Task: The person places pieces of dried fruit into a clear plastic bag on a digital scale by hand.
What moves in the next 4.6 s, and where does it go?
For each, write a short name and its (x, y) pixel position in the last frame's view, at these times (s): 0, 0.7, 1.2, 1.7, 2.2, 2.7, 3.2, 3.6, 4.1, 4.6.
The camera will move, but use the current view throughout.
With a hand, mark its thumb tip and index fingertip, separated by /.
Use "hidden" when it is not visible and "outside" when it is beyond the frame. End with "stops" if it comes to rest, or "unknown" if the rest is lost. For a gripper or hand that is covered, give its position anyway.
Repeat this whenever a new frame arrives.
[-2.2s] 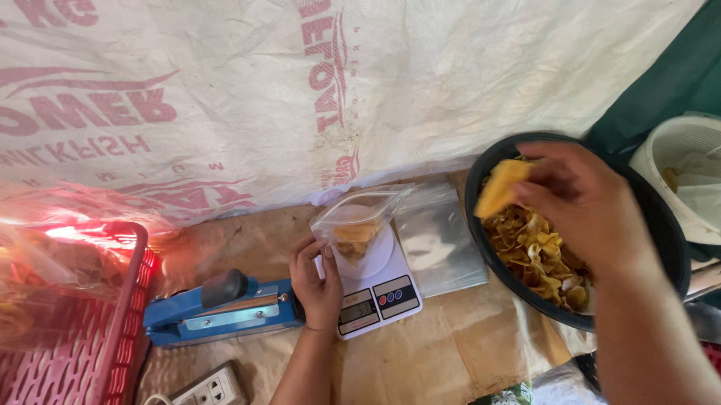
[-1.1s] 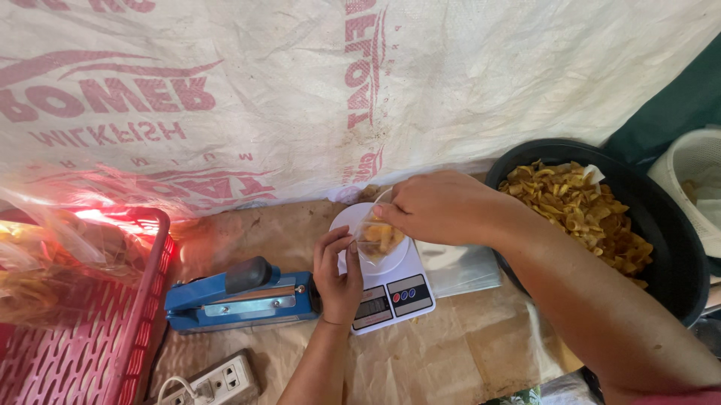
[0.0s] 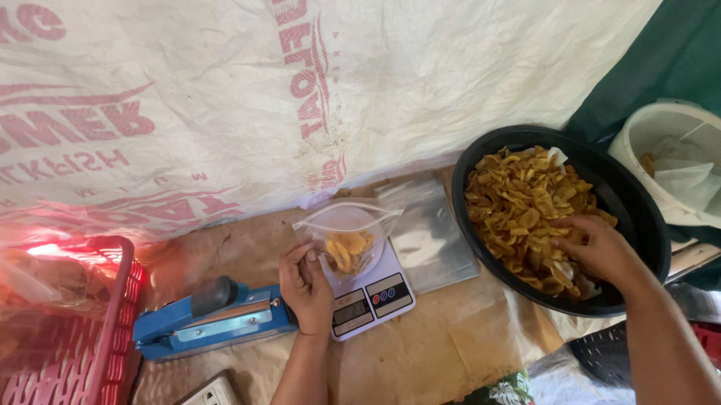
small dried fruit slice: hidden (518, 201) (348, 202) (350, 222) (350, 222) (350, 222) (350, 222) (350, 222) hidden hidden
long dried fruit slice: hidden hidden hidden hidden hidden (544, 213) (406, 172) (335, 231) stops
right hand: (558, 242)/(558, 225) (528, 199)/(529, 192) (350, 196)/(342, 190) (457, 184)/(452, 170) (532, 249)/(539, 224) (559, 203)/(554, 204) (413, 179)/(404, 154) (396, 182)/(382, 157) (542, 245)/(541, 227) (553, 249)/(551, 242)

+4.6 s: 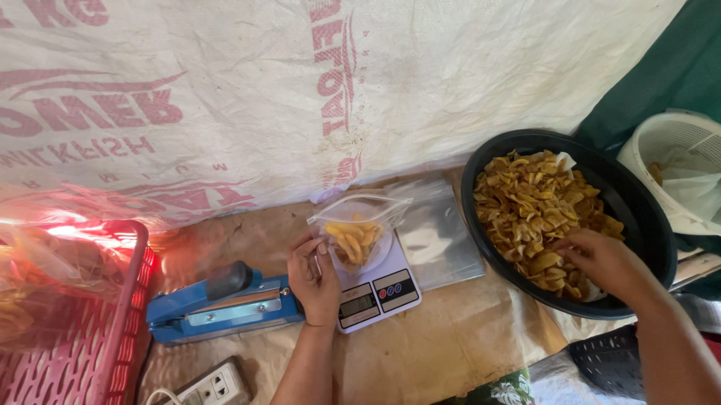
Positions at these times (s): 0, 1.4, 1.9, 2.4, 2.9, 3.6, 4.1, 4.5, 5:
oval dried fruit slice: hidden hidden hidden (508, 194) (523, 194) (412, 179) (356, 198) (360, 224) (360, 224)
right hand: (559, 252)/(556, 246) (486, 206)/(479, 189) (554, 258)/(549, 254) (520, 198)/(519, 188) (527, 203)/(533, 194) (422, 189)/(421, 175) (363, 201)/(365, 193) (470, 171)/(471, 162) (521, 221)/(517, 207)

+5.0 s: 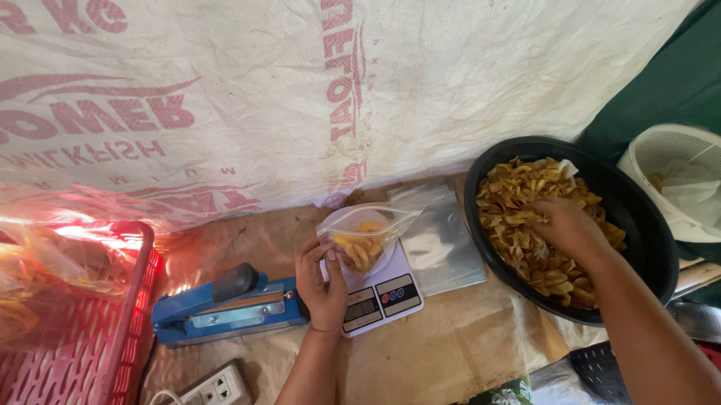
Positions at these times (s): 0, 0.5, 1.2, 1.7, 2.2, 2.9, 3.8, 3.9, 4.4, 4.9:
yellow dried fruit slice: hidden (457, 184) (369, 228) (369, 228) (369, 228) (369, 228) (369, 228) (369, 228) hidden hidden
yellow dried fruit slice: hidden hidden hidden hidden hidden hidden (532, 197) (502, 194) hidden hidden
right hand: (528, 225)/(525, 211) (473, 190)/(468, 177) (540, 179)/(552, 167) (531, 228)/(547, 205) (540, 188)/(561, 181) (518, 243)/(517, 211) (536, 206)/(531, 189) (515, 205)/(509, 183) (388, 220)/(381, 193) (535, 251)/(538, 215)

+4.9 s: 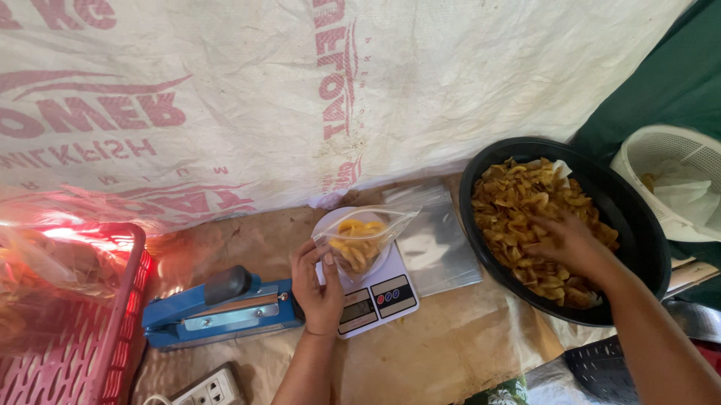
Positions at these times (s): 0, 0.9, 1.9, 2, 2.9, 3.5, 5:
yellow dried fruit slice: hidden (540, 226) (360, 216) hidden hidden hidden hidden
right hand: (529, 252)/(532, 217) (540, 228)/(540, 219) (373, 217)/(359, 204) (365, 222)/(356, 206) (548, 241)/(560, 226) (569, 216)/(574, 213) (567, 218)/(564, 206)

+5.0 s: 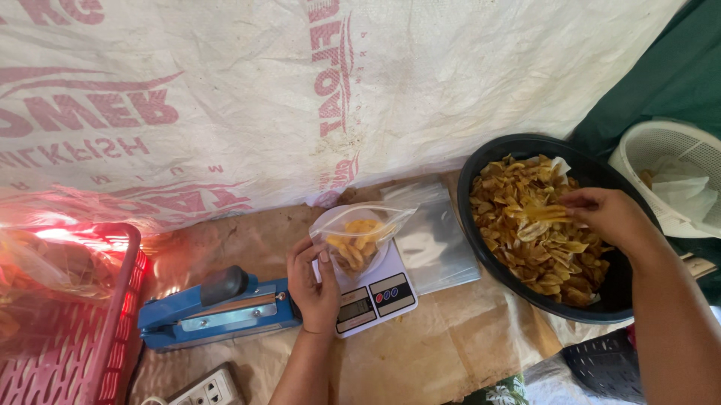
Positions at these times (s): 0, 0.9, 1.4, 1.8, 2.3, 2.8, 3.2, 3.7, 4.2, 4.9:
long dried fruit slice: (549, 213) (360, 216) (356, 223) (356, 223) (356, 223) (356, 223) (356, 223) (356, 223) hidden hidden
small dried fruit slice: hidden hidden hidden hidden hidden hidden (552, 219) (364, 208) (364, 217) (364, 217)
left hand: (324, 251)/(323, 246) (327, 254)/(326, 248) (311, 259)/(315, 246) (313, 259)/(317, 247) (314, 259)/(317, 247) (316, 260)/(312, 245) (323, 263)/(309, 245) (325, 257)/(316, 244) (322, 264)/(312, 248) (324, 256)/(316, 242)
right hand: (566, 214)/(562, 202) (378, 217)/(361, 205) (525, 203)/(538, 187) (540, 235)/(546, 214) (574, 209)/(565, 210) (551, 224)/(546, 218) (548, 225)/(554, 207) (378, 205)/(367, 186) (557, 206)/(563, 195) (483, 195)/(485, 177)

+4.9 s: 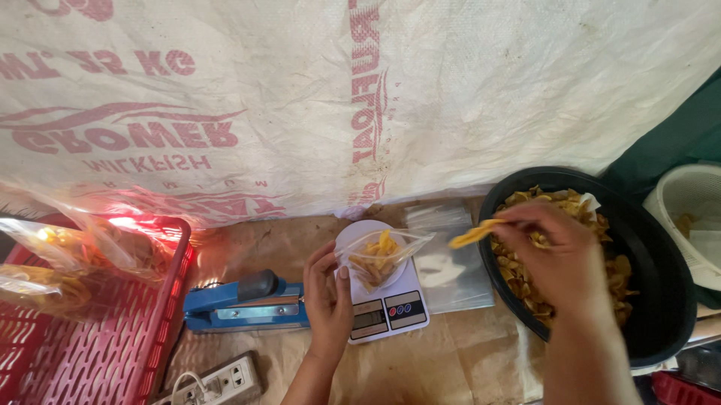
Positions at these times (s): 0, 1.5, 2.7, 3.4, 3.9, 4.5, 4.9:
narrow dried fruit slice: (475, 234) (390, 242) hidden hidden hidden hidden hidden
right hand: (499, 232)/(502, 215) (549, 222)/(547, 207) (386, 243)/(378, 231) (366, 260)/(366, 256) (543, 236)/(546, 221) (541, 259)/(544, 250) (551, 238)/(555, 231)

